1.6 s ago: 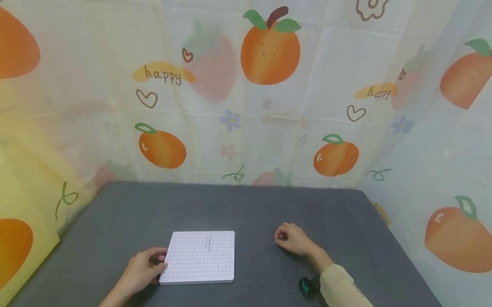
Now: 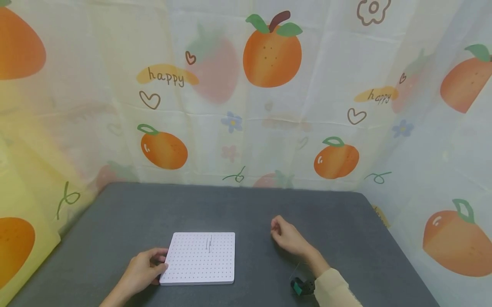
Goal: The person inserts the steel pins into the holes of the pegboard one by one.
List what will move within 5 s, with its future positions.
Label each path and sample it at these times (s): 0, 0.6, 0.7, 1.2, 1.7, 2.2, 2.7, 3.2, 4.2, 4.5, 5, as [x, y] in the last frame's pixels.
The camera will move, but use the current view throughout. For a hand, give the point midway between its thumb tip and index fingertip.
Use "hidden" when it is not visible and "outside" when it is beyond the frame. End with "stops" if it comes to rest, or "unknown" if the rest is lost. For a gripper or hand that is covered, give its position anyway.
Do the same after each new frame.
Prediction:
thin steel pin: [272, 233] [255, 233] [252, 233] [241, 235] [230, 238] [221, 240] [216, 244] stops
right hand: [267, 229] [252, 230] [249, 230] [238, 230] [227, 233] [218, 236] [214, 239] [212, 240] [211, 243] [212, 243] [220, 242]

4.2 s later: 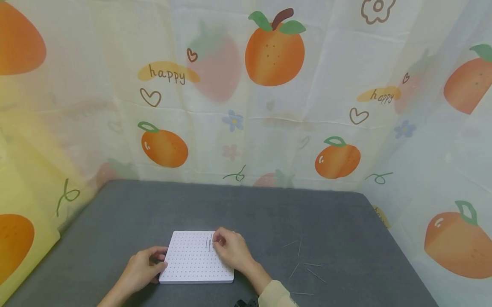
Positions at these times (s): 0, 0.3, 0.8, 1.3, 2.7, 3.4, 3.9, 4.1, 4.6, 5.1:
right hand: [211, 242] [212, 242] [220, 242] [231, 243] [276, 235] [281, 240] [282, 242] stops

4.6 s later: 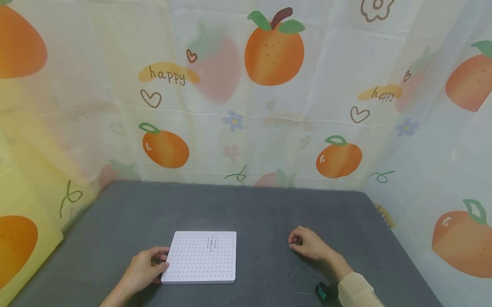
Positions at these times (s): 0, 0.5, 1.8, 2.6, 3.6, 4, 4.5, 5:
thin steel pin: [291, 244] [290, 244] [280, 235] [252, 240] [229, 237] [224, 236] [220, 236] [219, 236]
right hand: [285, 244] [285, 243] [275, 234] [248, 237] [226, 233] [221, 232] stops

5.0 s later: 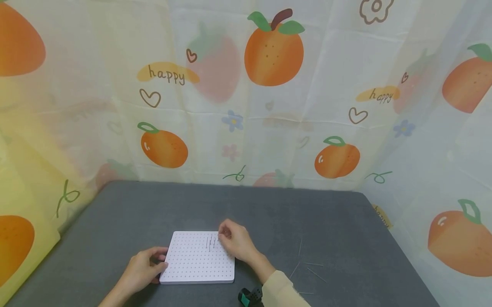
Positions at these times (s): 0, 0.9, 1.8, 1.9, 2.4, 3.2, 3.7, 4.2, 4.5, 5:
right hand: [217, 233] [216, 234] [232, 241] [235, 243] [253, 248] [287, 265] [292, 275] [293, 283] [293, 287] [294, 292]

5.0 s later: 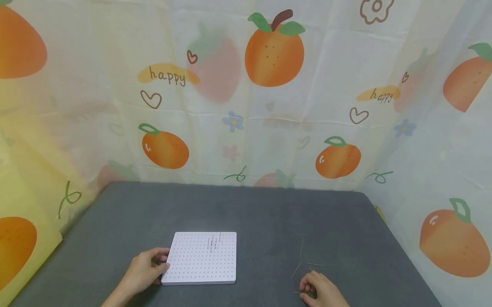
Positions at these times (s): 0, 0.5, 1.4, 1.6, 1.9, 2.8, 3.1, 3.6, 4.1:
thin steel pin: [302, 293] [302, 292] [302, 288] [302, 281] [297, 271] [269, 256] [259, 251] [249, 246] [240, 242]
right hand: [295, 293] [296, 293] [297, 286] [295, 279] [291, 269] [263, 254] [255, 249] [245, 243] [236, 239]

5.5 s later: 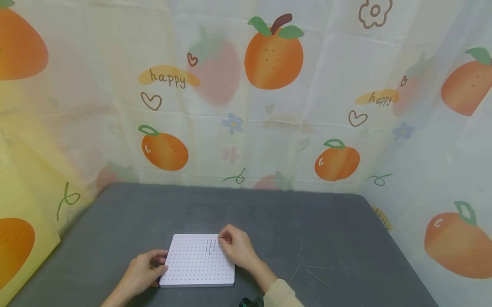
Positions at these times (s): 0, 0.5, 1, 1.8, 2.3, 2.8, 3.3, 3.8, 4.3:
right hand: [216, 238] [215, 239] [215, 240] [218, 242] [229, 244] [249, 241] [270, 244] [283, 257] [288, 266]

